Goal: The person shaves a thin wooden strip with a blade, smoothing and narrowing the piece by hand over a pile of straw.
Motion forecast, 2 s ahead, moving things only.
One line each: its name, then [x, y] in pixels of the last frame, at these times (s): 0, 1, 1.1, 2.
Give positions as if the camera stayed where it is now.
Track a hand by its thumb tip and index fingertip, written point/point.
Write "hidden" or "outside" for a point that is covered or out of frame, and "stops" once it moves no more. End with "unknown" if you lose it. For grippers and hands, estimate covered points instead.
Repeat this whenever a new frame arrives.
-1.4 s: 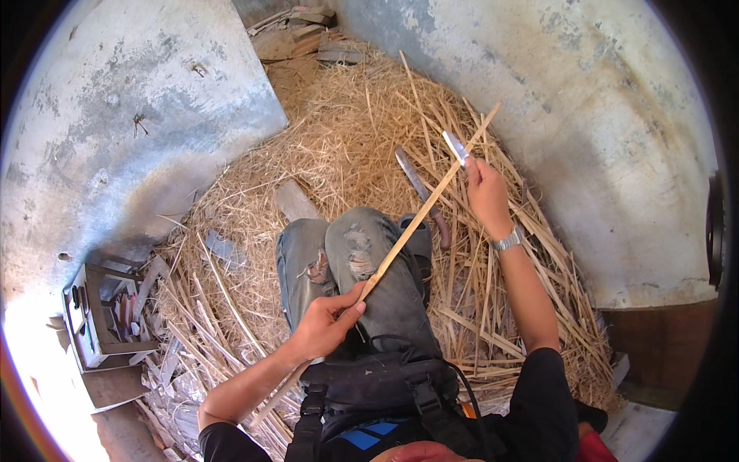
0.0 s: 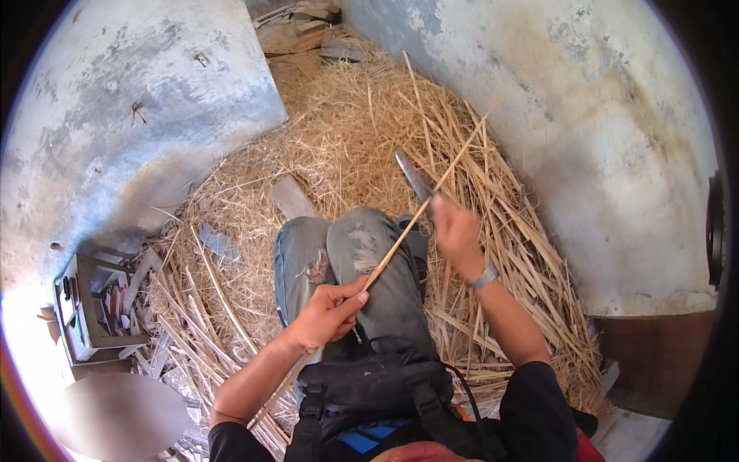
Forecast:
small shaving knife: [432, 203] [389, 241] [405, 229] [382, 250]
right hand: [432, 216]/[431, 231] [402, 243]/[403, 255] [413, 224]/[415, 239] [393, 257]/[395, 276]

